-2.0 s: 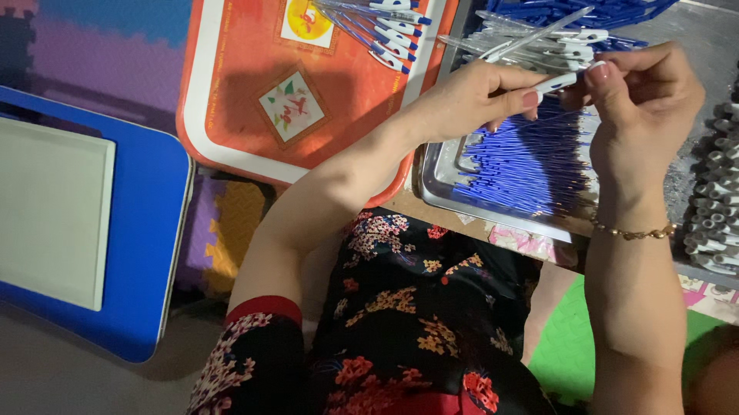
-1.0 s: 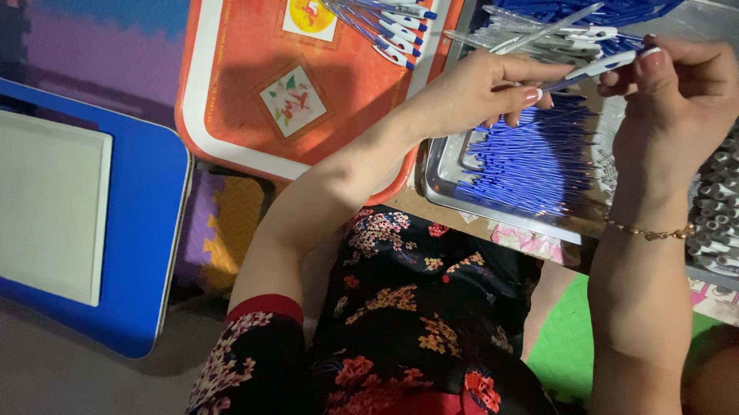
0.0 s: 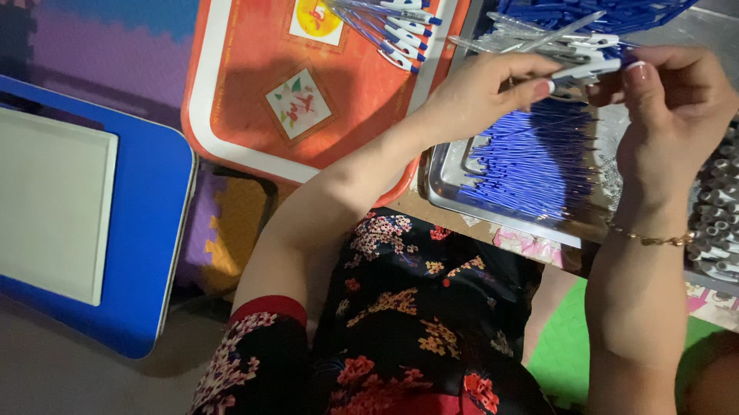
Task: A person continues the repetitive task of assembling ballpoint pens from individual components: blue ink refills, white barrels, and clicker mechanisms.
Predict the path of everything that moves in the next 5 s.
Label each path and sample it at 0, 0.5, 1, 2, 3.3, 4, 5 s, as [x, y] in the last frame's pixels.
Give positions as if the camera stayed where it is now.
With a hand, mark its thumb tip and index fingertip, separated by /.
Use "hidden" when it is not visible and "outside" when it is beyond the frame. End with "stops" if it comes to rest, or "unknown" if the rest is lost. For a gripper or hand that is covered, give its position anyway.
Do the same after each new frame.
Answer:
clear pen barrel with white clip: [550, 37] [550, 37] [550, 37] [531, 42] [539, 111] [543, 105] [529, 81]
right hand: [637, 63]/[639, 59] [729, 46]/[714, 39] [696, 38]/[699, 45] [628, 138]/[637, 135] [600, 85]/[620, 85] [629, 81]/[622, 91] [645, 83]/[652, 60]

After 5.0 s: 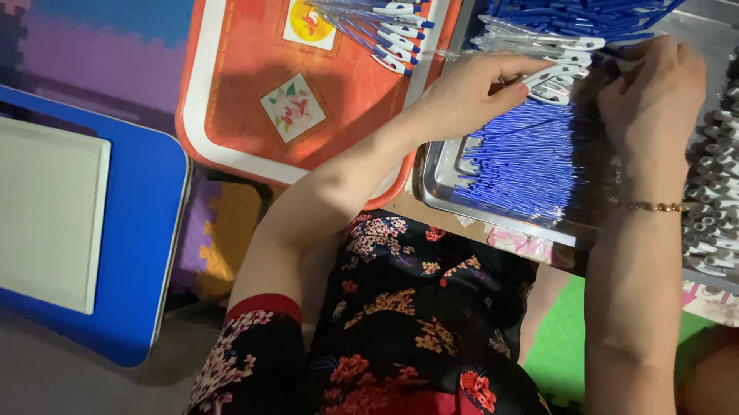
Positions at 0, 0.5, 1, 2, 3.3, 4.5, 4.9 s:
clear pen barrel with white clip: [520, 84] [528, 97] [527, 97] [517, 50] [529, 105] [525, 96] [525, 91]
thin blue ink refill: hidden hidden hidden hidden [654, 79] [539, 92] [539, 89]
left hand: [523, 85]/[554, 62] [538, 101]/[556, 88] [537, 102]/[555, 90] [522, 58]/[536, 39] [537, 113]/[555, 96] [532, 102]/[548, 82] [531, 100]/[547, 81]
right hand: [632, 85]/[637, 63] [636, 72]/[637, 63] [628, 74]/[629, 68] [624, 83]/[602, 64] [681, 70]/[677, 83] unknown

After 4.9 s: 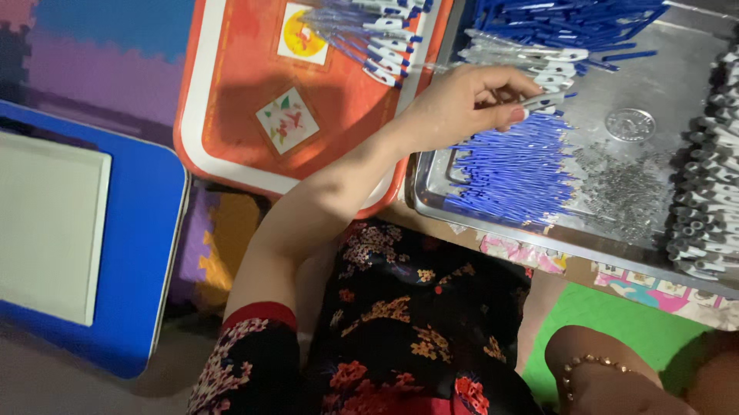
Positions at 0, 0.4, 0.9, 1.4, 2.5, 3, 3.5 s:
clear pen barrel with white clip: [517, 107] [514, 105] [520, 104] [522, 106] [523, 109] [531, 96] [530, 99]
blue clicker plunger: hidden hidden hidden [612, 94] [608, 94] [591, 82] [583, 79]
left hand: [524, 116]/[539, 97] [523, 113]/[537, 95] [530, 112]/[547, 93] [531, 114]/[547, 96] [531, 116]/[547, 100] [534, 105]/[549, 85] [535, 107]/[543, 92]

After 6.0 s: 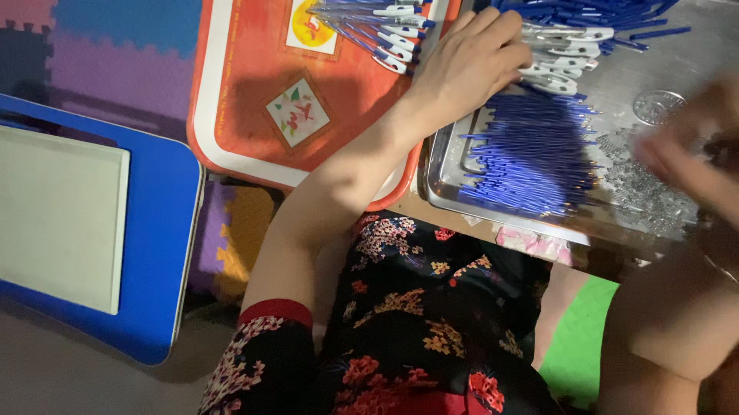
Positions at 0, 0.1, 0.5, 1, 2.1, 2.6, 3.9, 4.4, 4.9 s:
clear pen barrel with white clip: hidden hidden hidden [524, 67] [529, 71] [537, 77] [545, 80] stops
thin blue ink refill: hidden hidden hidden [725, 32] [695, 84] [694, 78] [717, 69] [677, 74] [670, 72]
left hand: [517, 75]/[519, 60] [516, 79]/[518, 60] [517, 72]/[517, 60] [528, 57]/[532, 55] [534, 71]/[536, 69] [541, 78]/[545, 74] [551, 82]/[557, 76] [551, 87]/[557, 80] [551, 89]/[556, 81]
right hand: [681, 126]/[687, 120] [577, 115]/[588, 111] [546, 132]/[548, 126] [690, 64]/[695, 42] [636, 117]/[649, 107] [638, 89]/[653, 93] [689, 66]/[643, 52] [736, 55]/[678, 42] [715, 62]/[668, 37]

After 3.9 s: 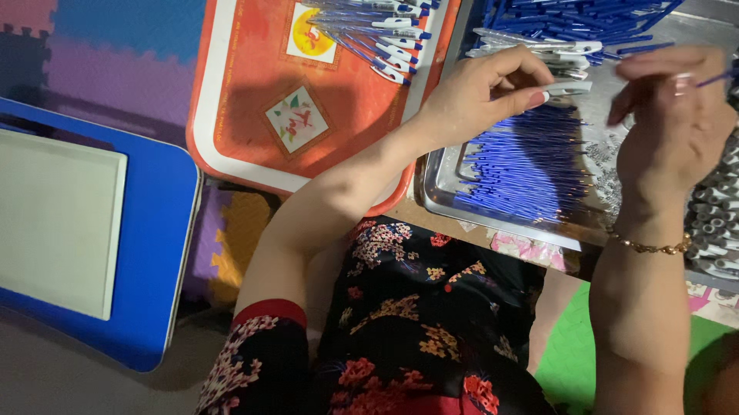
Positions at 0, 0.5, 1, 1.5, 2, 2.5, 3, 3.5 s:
clear pen barrel with white clip: [538, 92] [539, 94] [539, 96] [543, 91] [528, 66] [520, 53] [524, 54] [549, 45]
thin blue ink refill: [700, 84] [662, 88] [656, 87] hidden hidden hidden hidden hidden
left hand: [544, 95]/[549, 89] [544, 100]/[550, 92] [544, 101]/[548, 94] [543, 95]/[548, 89] [531, 71]/[534, 61] [520, 59]/[522, 50] [526, 65]/[529, 52] [529, 76]/[530, 69]
right hand: [674, 81]/[631, 67] [716, 71]/[663, 59] [698, 78]/[654, 54] [584, 83]/[593, 74] [543, 112]/[548, 101] [570, 85]/[571, 79] [623, 61]/[621, 49] [679, 47]/[673, 50]

